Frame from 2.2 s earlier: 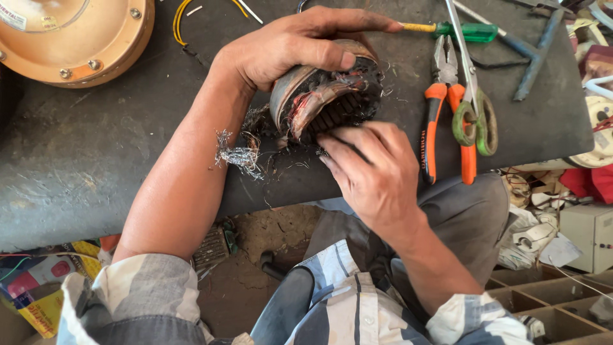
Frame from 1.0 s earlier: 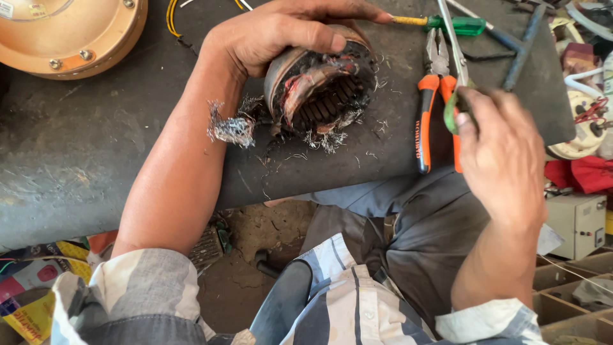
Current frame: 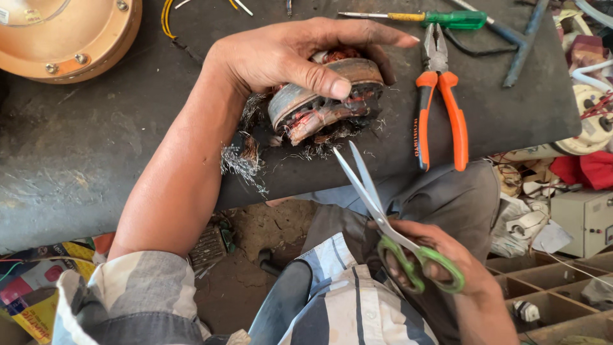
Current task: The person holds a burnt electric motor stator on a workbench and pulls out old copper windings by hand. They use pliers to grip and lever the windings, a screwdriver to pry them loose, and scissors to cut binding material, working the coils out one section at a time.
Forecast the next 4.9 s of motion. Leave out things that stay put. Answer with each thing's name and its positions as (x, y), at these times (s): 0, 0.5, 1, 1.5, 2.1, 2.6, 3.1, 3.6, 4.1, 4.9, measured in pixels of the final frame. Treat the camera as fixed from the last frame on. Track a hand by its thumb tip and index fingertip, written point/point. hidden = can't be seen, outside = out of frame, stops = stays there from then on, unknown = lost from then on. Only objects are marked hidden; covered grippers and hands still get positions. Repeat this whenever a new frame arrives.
burnt motor stator: (326, 98) (327, 99) (324, 91) (322, 85) (320, 79) (315, 77) (314, 76) (308, 74) (305, 70) (306, 68)
green-handled scissors: (383, 223) (375, 217) (336, 194) (329, 189) (498, 102) (461, 65) stops
left hand: (343, 111)/(408, 43) (344, 117)/(402, 49) (341, 101)/(398, 35) (338, 90)/(389, 28) (341, 48)/(374, 13) (335, 46)/(371, 7) (331, 47)/(364, 10) (319, 40)/(346, 23) (315, 22)/(336, 17) (317, 10)/(327, 14)
right hand: (432, 271)/(382, 228) (429, 252)/(369, 223) (366, 237)/(327, 189) (348, 223)/(324, 186) (471, 146)/(525, 83) (360, 129)/(364, 105) (347, 117)/(349, 107) (331, 130)/(329, 117) (330, 119)/(328, 108) (329, 104)/(331, 93)

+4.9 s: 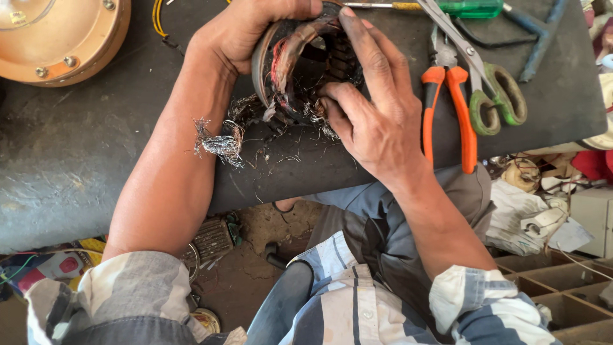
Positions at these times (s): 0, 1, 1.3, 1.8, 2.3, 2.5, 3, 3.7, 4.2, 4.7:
burnt motor stator: (306, 63) (311, 68) (311, 68) (310, 71) (311, 72) (311, 72) (312, 77) (313, 72) (316, 75) (319, 81)
green-handled scissors: (472, 58) (472, 59) (481, 106) (382, 207) (351, 173) (339, 158) (333, 168) (371, 175) (503, 103) (486, 54)
left hand: (317, 0)/(328, 4) (322, 15)/outside (322, 20)/outside (321, 26)/outside (326, 31)/outside (325, 31)/outside (326, 47)/outside (327, 37)/outside (330, 47)/outside (339, 59)/(384, 11)
right hand: (331, 100)/(332, 89) (482, 102)/(502, 50) (466, 174)/(494, 106) (448, 243)/(388, 210) (404, 195)/(339, 177) (397, 178)/(327, 164) (375, 206)/(326, 170) (392, 229)/(368, 165) (497, 163)/(519, 98) (358, 143)/(361, 114)

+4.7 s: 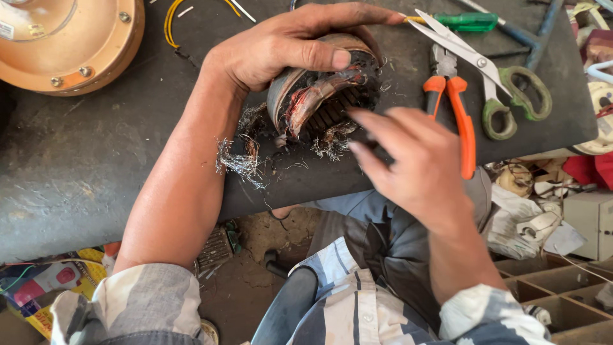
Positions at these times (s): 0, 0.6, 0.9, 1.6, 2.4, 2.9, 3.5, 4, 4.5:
green-handled scissors: (484, 65) (484, 65) (484, 65) (484, 65) (484, 65) (484, 65) (483, 61) (503, 146) (389, 212)
left hand: (344, 70)/(385, 25) (354, 63)/(388, 32) (347, 44)/(383, 22) (350, 61)/(387, 23) (344, 67)/(381, 27) (329, 60)/(374, 11) (332, 49)/(379, 16) (324, 67)/(380, 23) (325, 70)/(382, 24)
right hand: (361, 150)/(365, 122) (320, 157)/(317, 142) (358, 137)/(354, 115) (329, 140)/(335, 119) (341, 131)/(348, 120) (352, 126)/(356, 114) (499, 118)/(524, 78) (489, 219)/(491, 164) (439, 260)/(389, 218)

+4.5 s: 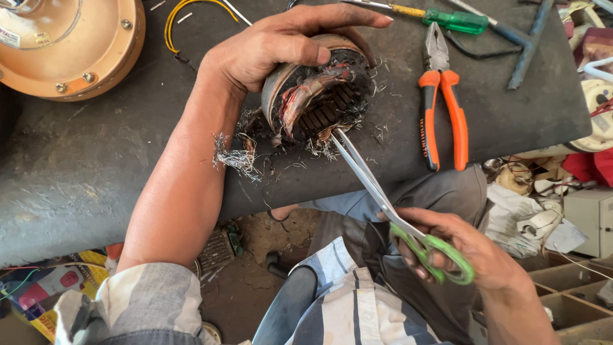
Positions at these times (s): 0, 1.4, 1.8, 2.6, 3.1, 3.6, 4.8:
green-handled scissors: (388, 211) (350, 170) (352, 168) (494, 107) (471, 67) stops
left hand: (321, 72)/(376, 27) (332, 75)/outside (334, 79)/outside (338, 72)/(389, 3) (338, 75)/(394, 4) (356, 82)/outside (344, 86)/(399, 20)
right hand: (438, 258)/(388, 217) (384, 205)/(347, 168) (395, 192)/(348, 165) (477, 158)/(515, 102) (353, 140)/(345, 113) (343, 135)/(346, 119) (330, 178)/(336, 141)

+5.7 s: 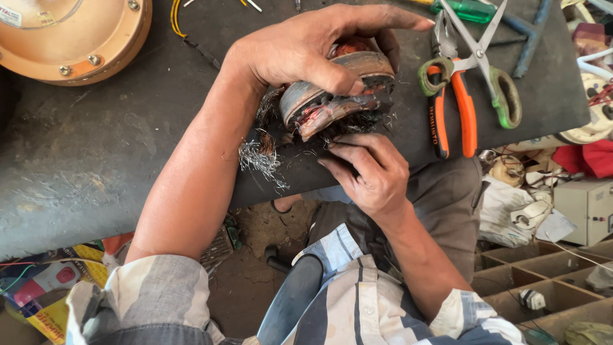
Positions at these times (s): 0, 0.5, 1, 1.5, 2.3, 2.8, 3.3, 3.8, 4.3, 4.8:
burnt motor stator: (337, 91) (339, 89) (341, 85) (346, 88) (346, 83) (343, 83) (338, 78) (331, 75) (336, 73) (337, 85)
left hand: (356, 99)/(417, 24) (364, 90)/(420, 23) (371, 81)/(427, 13) (376, 84)/(426, 16) (375, 70)/(429, 10) (375, 71)/(426, 3) (373, 61)/(417, 3) (362, 49)/(377, 33) (379, 59)/outside (390, 68)/(441, 11)
right hand: (326, 156)/(336, 148) (331, 147)/(336, 143) (358, 139)/(362, 128) (367, 134)/(371, 127) (372, 119)/(373, 108) (358, 122)/(368, 103) (355, 119)/(362, 95) (356, 110)/(363, 98) (362, 109)/(364, 96) (390, 112)/(388, 99)

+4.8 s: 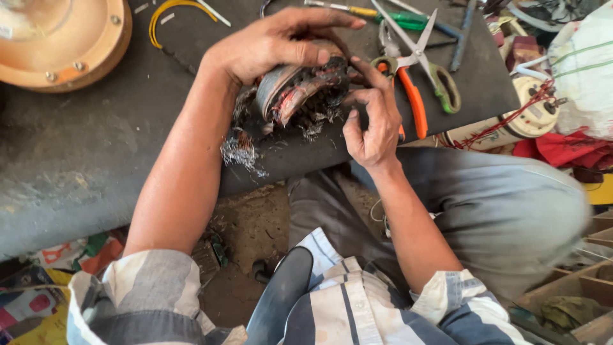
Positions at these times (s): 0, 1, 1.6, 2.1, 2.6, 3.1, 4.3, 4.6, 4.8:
burnt motor stator: (303, 86) (301, 102) (305, 106) (294, 97) (294, 112) (304, 91) (316, 96) stops
tangled bundle of winding wire: (240, 151) (240, 151) (240, 151) (240, 151) (240, 151) (240, 151) (345, 172) (379, 166) (379, 166)
left hand: (342, 65)/(380, 18) (319, 84)/(348, 39) (320, 107)/(349, 44) (284, 132)/(339, 44) (286, 134)/(342, 56) (316, 94)/(314, 44) (342, 74)/(337, 52) (333, 67)/(338, 41) (328, 74)/(339, 40)
right hand: (353, 110)/(350, 98) (330, 140)/(339, 122) (332, 137)/(338, 123) (325, 154)/(335, 134) (318, 143)/(323, 134) (318, 133)/(343, 78) (334, 166)/(344, 166) (375, 147)/(377, 132) (389, 128)/(412, 99)

